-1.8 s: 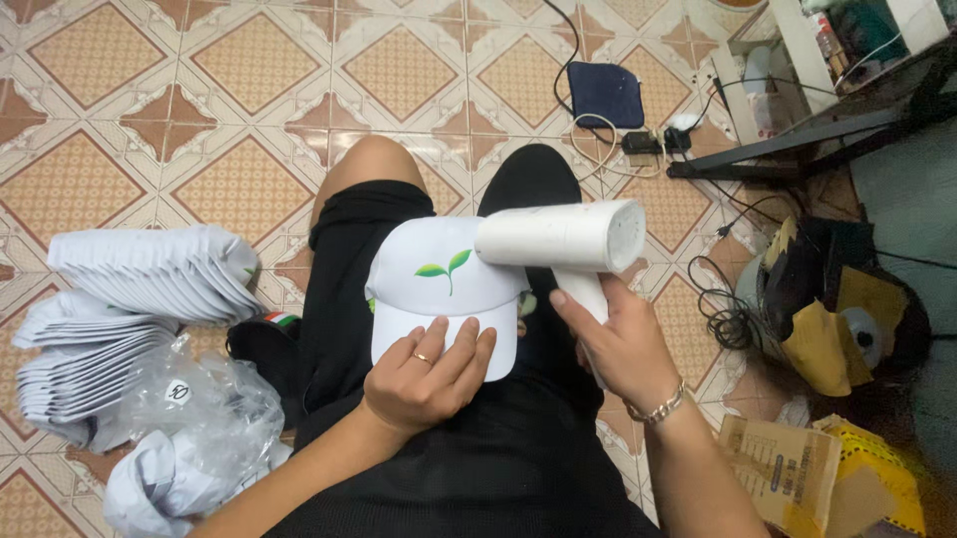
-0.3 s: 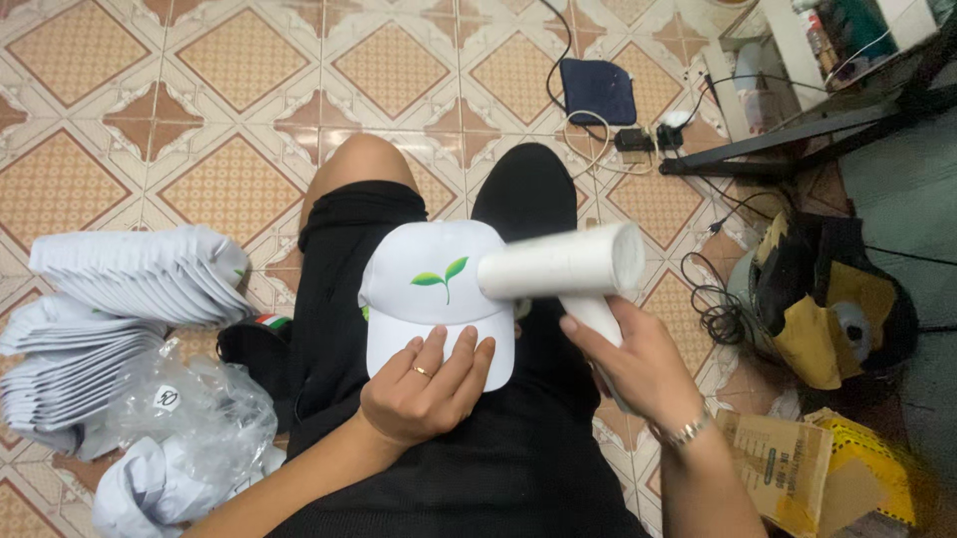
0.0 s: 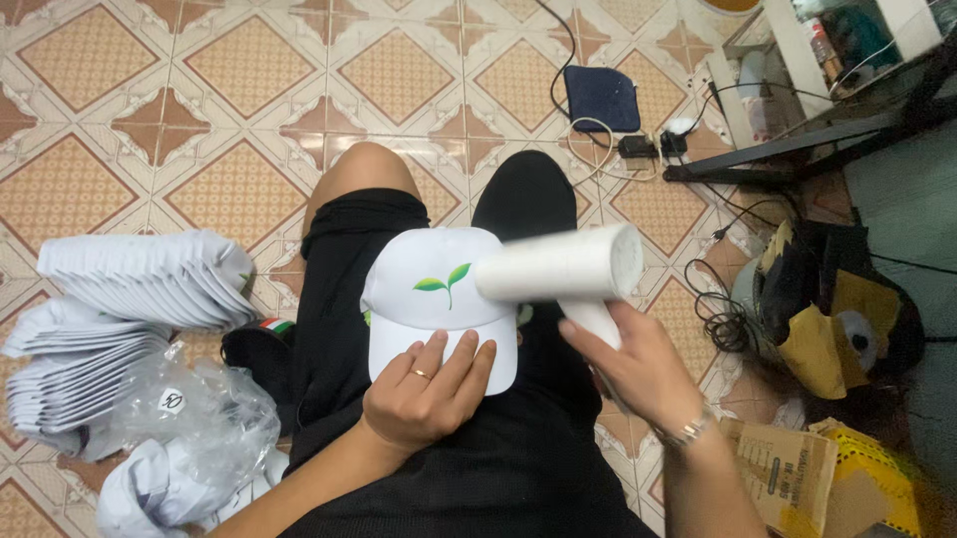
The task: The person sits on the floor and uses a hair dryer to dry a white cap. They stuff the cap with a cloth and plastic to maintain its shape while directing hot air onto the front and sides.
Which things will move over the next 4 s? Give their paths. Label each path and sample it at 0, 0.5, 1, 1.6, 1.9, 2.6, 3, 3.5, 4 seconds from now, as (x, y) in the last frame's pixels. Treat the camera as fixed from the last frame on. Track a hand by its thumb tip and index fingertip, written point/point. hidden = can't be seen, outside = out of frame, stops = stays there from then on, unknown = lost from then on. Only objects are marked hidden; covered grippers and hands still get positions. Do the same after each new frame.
white hair dryer: (567, 273) (562, 261) (556, 262) (558, 254) (576, 296) (573, 294) (557, 297) (556, 301) (565, 259)
right hand: (567, 330)/(573, 312) (555, 315)/(567, 295) (551, 318)/(562, 299) (554, 312)/(571, 297) (572, 349)/(588, 343) (574, 350)/(588, 334) (552, 353)/(559, 331) (559, 362)/(571, 338) (560, 313)/(576, 299)

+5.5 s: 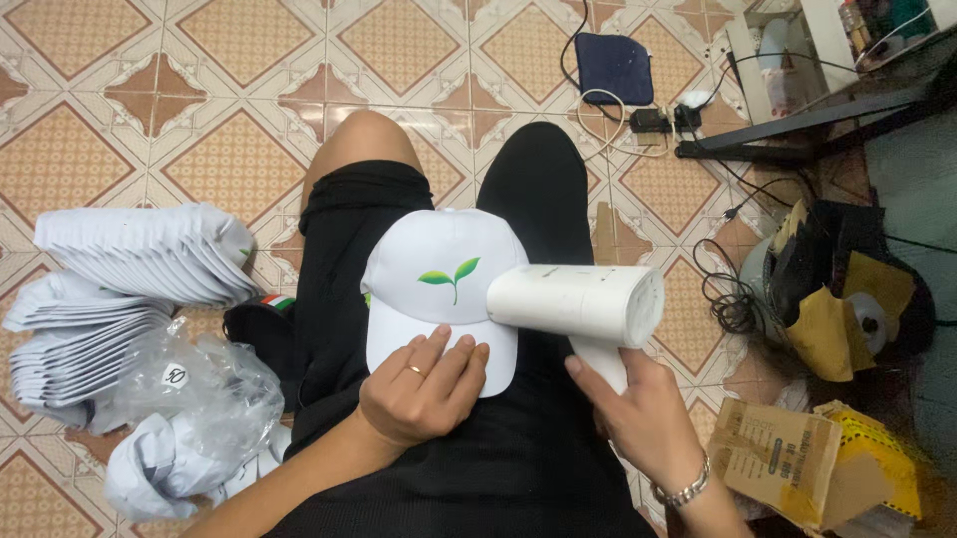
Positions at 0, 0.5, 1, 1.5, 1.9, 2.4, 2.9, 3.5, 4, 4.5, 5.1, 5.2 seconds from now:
white cap with green sprout logo: (444, 299) (443, 304) (442, 303) (443, 303) (454, 298) (469, 292) (509, 298) (530, 291) (505, 273) (520, 291) (453, 270) (439, 277)
white hair dryer: (580, 308) (569, 304) (562, 291) (561, 279) (654, 306) (656, 308) (642, 341) (663, 285) (601, 308) (660, 257) (728, 285) (720, 291)
bundle of cloth and green plastic stuffing: hidden hidden hidden hidden hidden hidden (447, 303) (466, 313) (460, 317) (447, 302) (455, 350) (495, 359)
left hand: (481, 346)/(471, 346) (480, 347)/(472, 345) (484, 345)/(477, 344) (484, 348)/(478, 344) (426, 364)/(431, 344) (441, 325)/(451, 303) (514, 362)/(531, 351) (563, 361)/(546, 354) (556, 368)/(557, 358) (526, 344)/(534, 336) (391, 304)/(398, 280) (358, 306)/(360, 283)
right hand: (571, 357)/(590, 346) (561, 360)/(576, 341) (558, 349)/(573, 325) (555, 336)/(567, 319) (631, 349)/(613, 340) (630, 357)/(613, 345) (653, 403)/(645, 378) (649, 356)/(663, 335) (626, 359)/(651, 341) (651, 323)/(670, 302) (653, 325)/(663, 312) (635, 329)/(652, 306)

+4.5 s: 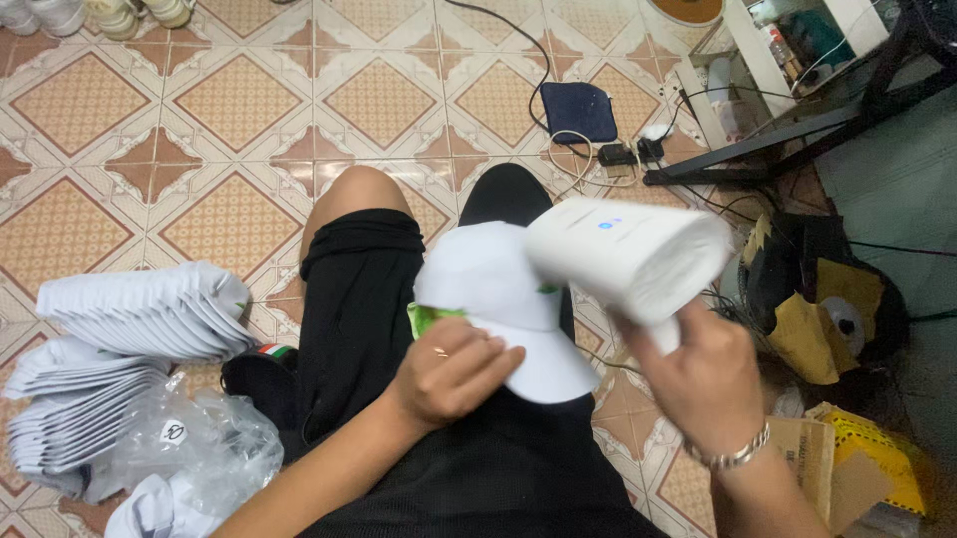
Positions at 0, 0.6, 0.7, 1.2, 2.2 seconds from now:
white cap with green sprout logo: (501, 302) (437, 287) (425, 296) (450, 288) (394, 303)
white hair dryer: (628, 262) (695, 284) (687, 289) (601, 302) (506, 285)
bundle of cloth and green plastic stuffing: (432, 317) (443, 363) (483, 371) (467, 358) (382, 383)
left hand: (511, 353)/(517, 344) (380, 323)/(385, 300) (348, 328)/(349, 306) (383, 365)/(363, 312) (338, 367)/(338, 340)
right hand: (624, 323)/(641, 303) (630, 326)/(639, 314) (612, 332)/(628, 308) (518, 356)/(544, 315) (461, 342)/(471, 328)

